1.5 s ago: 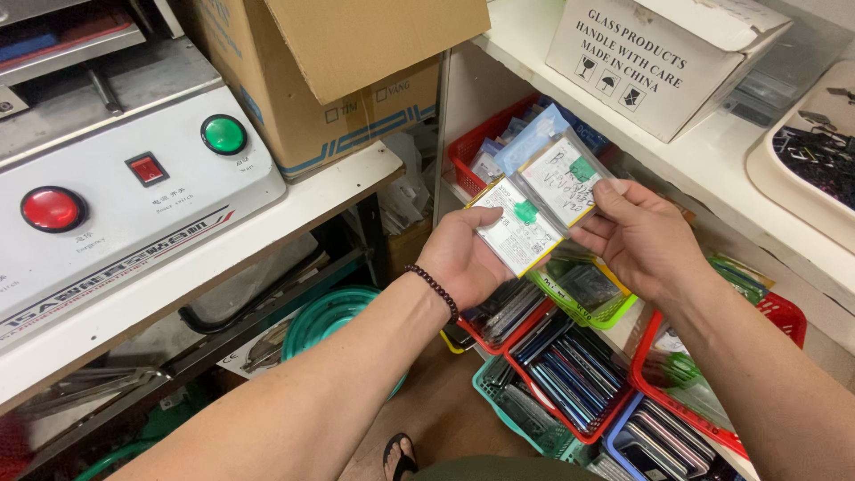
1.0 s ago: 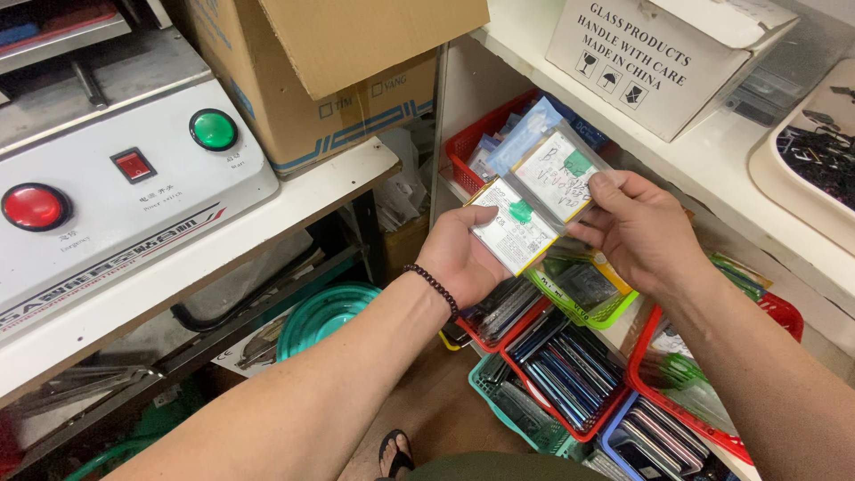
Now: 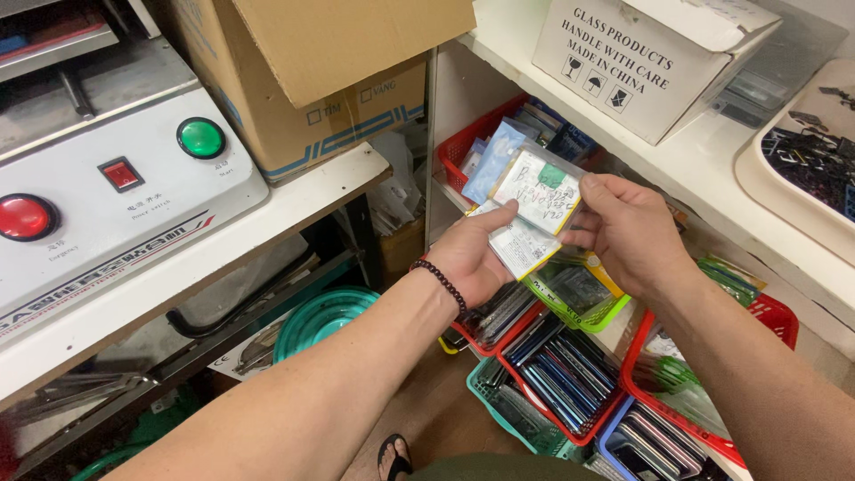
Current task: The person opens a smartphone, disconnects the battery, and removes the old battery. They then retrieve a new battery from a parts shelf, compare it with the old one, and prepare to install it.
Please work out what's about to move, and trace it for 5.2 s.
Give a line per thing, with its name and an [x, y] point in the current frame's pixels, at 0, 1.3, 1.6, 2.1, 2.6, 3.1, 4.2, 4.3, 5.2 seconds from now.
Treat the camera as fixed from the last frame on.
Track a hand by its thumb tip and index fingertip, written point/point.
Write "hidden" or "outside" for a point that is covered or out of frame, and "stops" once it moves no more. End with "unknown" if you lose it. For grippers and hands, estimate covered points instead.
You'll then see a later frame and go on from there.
white phone battery with yellow edges: [518, 242] [504, 257] [496, 254] [496, 262] [494, 269] [493, 268] [501, 276] [500, 279] [509, 272]
battery in clear and blue packet: [534, 184] [553, 238] [672, 222] [638, 192] [619, 198] [611, 200] hidden hidden hidden
lime green plastic basket: [580, 291] [580, 291] [580, 291] [580, 291] [580, 291] [580, 291] [580, 291] [580, 291] [563, 241]
bunch of orange-topped packets: [585, 283] [585, 283] [585, 283] [585, 283] [585, 283] [585, 283] [585, 283] [585, 283] [629, 234]
left hand: [511, 201]/[535, 196] [502, 229]/[514, 229] [486, 230]/[496, 229] [489, 236]/[502, 238] [486, 245]/[498, 250] [486, 243]/[501, 246] [493, 250]/[507, 254] [495, 254]/[512, 256] [500, 250]/[518, 249]
right hand: [590, 178]/[566, 185] [572, 245]/[561, 248] [655, 230]/[646, 231] [646, 208]/[660, 207] [618, 223]/[616, 207] [606, 216]/[608, 198] [602, 214]/[611, 185] [631, 212]/[628, 186] [577, 284]/[578, 245]

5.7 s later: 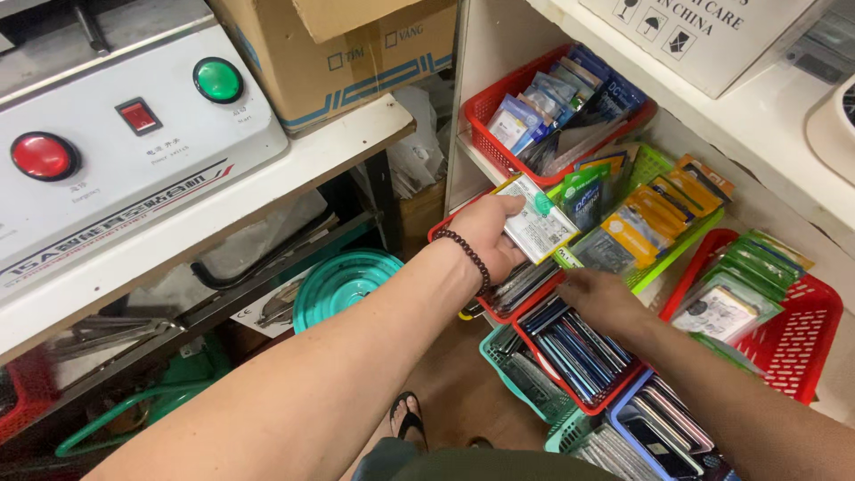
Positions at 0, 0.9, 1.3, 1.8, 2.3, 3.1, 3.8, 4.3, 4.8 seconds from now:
white phone battery with yellow edges: [536, 219] [573, 224] [418, 229] outside hidden hidden hidden hidden hidden
left hand: [521, 197]/[536, 195] [554, 209]/[567, 202] [398, 225]/[400, 219] outside unknown
right hand: [554, 292]/[561, 279] [585, 312]/[592, 293] [428, 212]/[417, 222] outside unknown

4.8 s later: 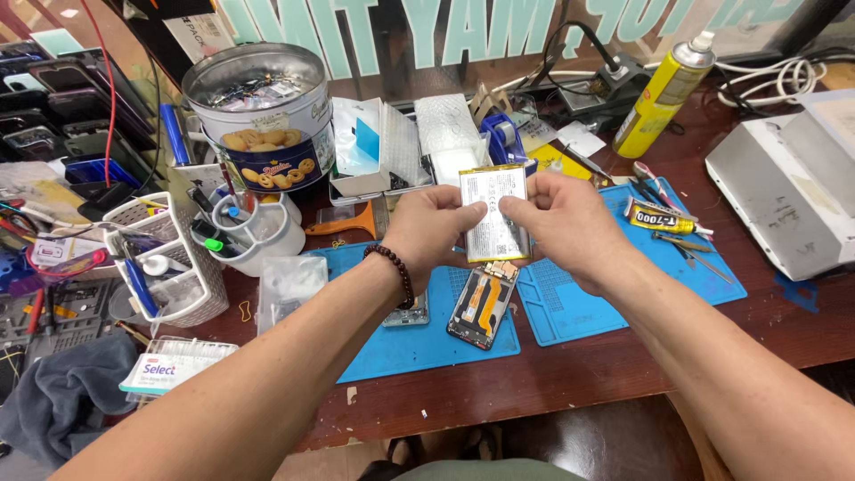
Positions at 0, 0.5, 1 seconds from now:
white phone battery with yellow edges: [494, 214] [480, 219] [472, 218]
right hand: [503, 202]/[499, 205] [497, 224]/[489, 205] [492, 219]/[484, 209]

